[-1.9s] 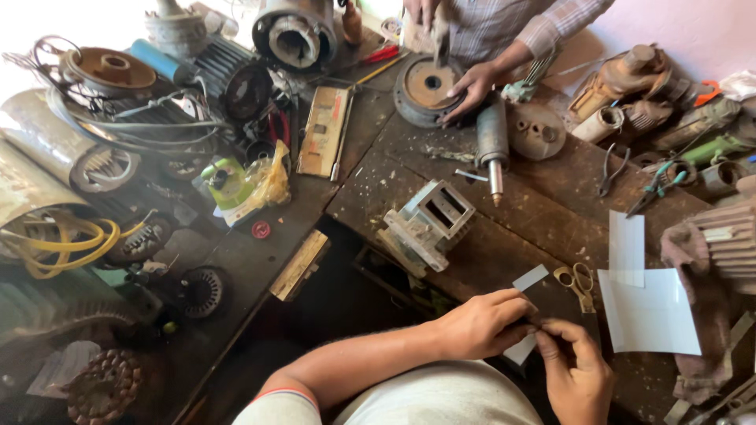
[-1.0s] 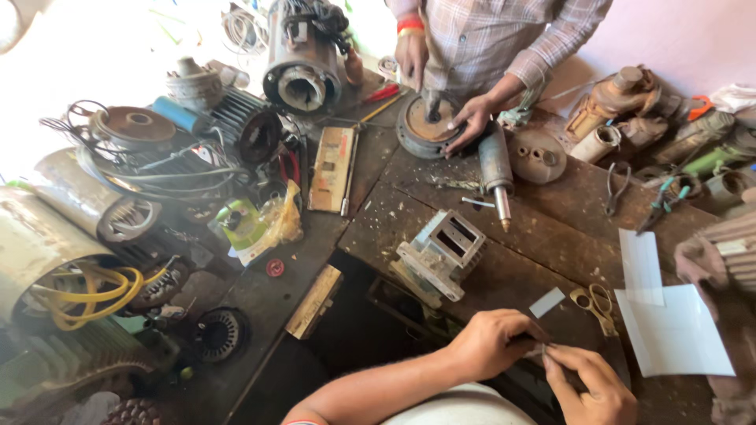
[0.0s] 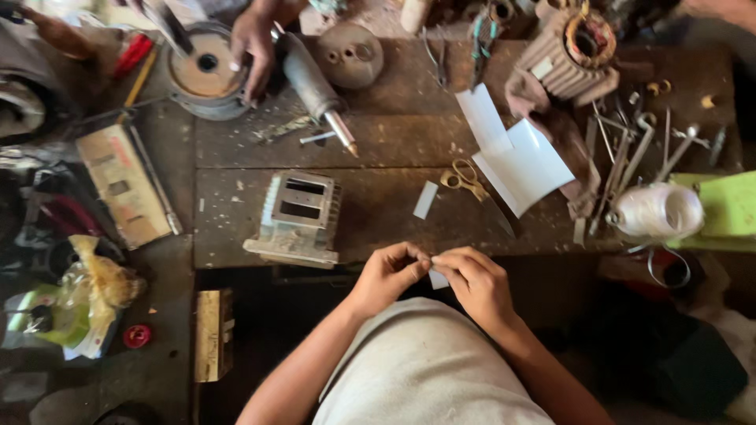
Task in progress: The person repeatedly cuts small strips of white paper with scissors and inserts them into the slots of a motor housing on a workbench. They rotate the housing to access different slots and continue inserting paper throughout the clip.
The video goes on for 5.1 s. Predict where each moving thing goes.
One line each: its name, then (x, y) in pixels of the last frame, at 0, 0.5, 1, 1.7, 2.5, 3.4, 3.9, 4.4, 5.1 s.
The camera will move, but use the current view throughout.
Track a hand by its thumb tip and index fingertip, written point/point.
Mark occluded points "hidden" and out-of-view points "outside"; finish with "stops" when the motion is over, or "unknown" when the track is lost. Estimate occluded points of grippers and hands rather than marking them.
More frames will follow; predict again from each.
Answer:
brass-handled scissors: (472, 185) (472, 185) (467, 197) (454, 213) (493, 226) (431, 231) (432, 228) (440, 204) (444, 202)
small white paper strip: (438, 277) (444, 252) (426, 215) (433, 207) (454, 231) (415, 217) (416, 214) (389, 227) (347, 234)
small white paper strip: (425, 199) (425, 199) (425, 199) (425, 199) (445, 215) (447, 216) (440, 211) hidden hidden
left hand: (427, 267)/(428, 265) (436, 247)/(437, 239) (439, 240)/(440, 225) (437, 242)/(445, 220) (456, 240)/(447, 229) (419, 249)/(425, 231) (423, 247)/(427, 228) (419, 240)/(426, 229) (313, 247)/(308, 229)
right hand: (440, 264)/(440, 257) (451, 249)/(454, 245) (469, 205)/(474, 196) (455, 217)/(462, 220) (464, 226)/(462, 222) (442, 232)/(443, 227) (446, 229)/(441, 221) (444, 215)/(455, 200) (341, 241)/(340, 226)

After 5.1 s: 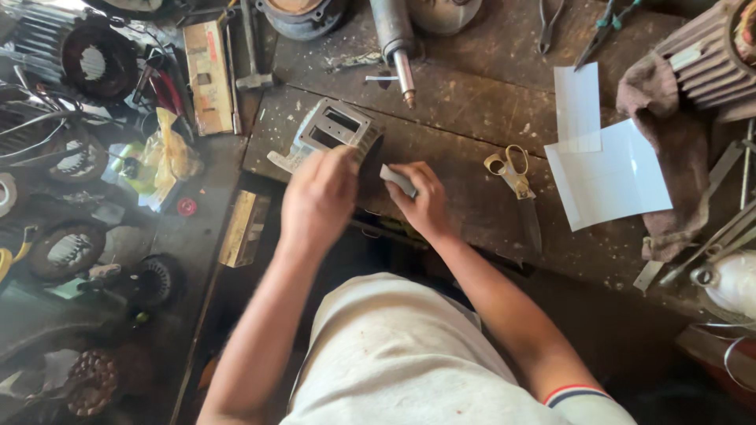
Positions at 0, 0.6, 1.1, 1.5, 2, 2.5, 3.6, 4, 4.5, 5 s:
silver finned motor housing: (331, 139) (361, 130) (373, 118) (372, 119) (365, 120) (363, 119) (360, 127) (362, 129) (381, 149) (383, 150)
small white paper strip: (398, 179) (395, 151) (389, 139) (387, 139) (386, 141) (384, 136) (382, 151) hidden hidden hidden
left hand: (350, 176)/(351, 157) (360, 86)/(357, 99) (380, 60)/(371, 81) (385, 60)/(378, 80) (384, 58)/(374, 78) (381, 60)/(373, 76) (380, 67)/(374, 79) (378, 56)/(360, 81) (379, 56)/(388, 49) (401, 57)/(390, 85)
right hand: (390, 184)/(394, 168) (387, 152)/(393, 139) (385, 146)/(392, 131) (382, 142)/(384, 135) (381, 153)/(389, 136) (376, 144)/(381, 135) (376, 148)/(382, 140) (403, 139)/(392, 130) (423, 114)/(425, 117) (428, 120)/(437, 111)

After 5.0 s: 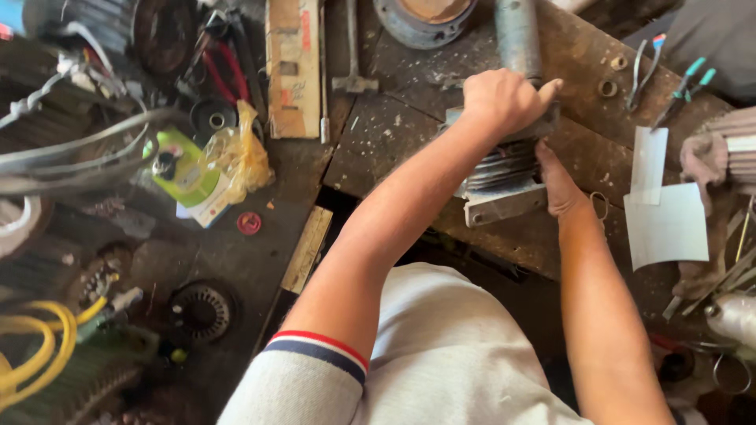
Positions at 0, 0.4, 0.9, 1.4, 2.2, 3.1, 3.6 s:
silver finned motor housing: (501, 165) (509, 188) (526, 211) (560, 221) (546, 216) (534, 208) (550, 202)
left hand: (558, 83)/(516, 102) (593, 130)/(531, 141) (606, 187)/(556, 164) (629, 160)/(601, 162) (574, 174)/(553, 175) (539, 167)/(524, 173) (535, 183)/(529, 195)
right hand: (539, 142)/(527, 131) (543, 188)/(530, 179) (659, 233)/(659, 233) (631, 255)/(656, 246) (620, 269)/(639, 249) (631, 269)/(642, 253) (630, 269)/(639, 255)

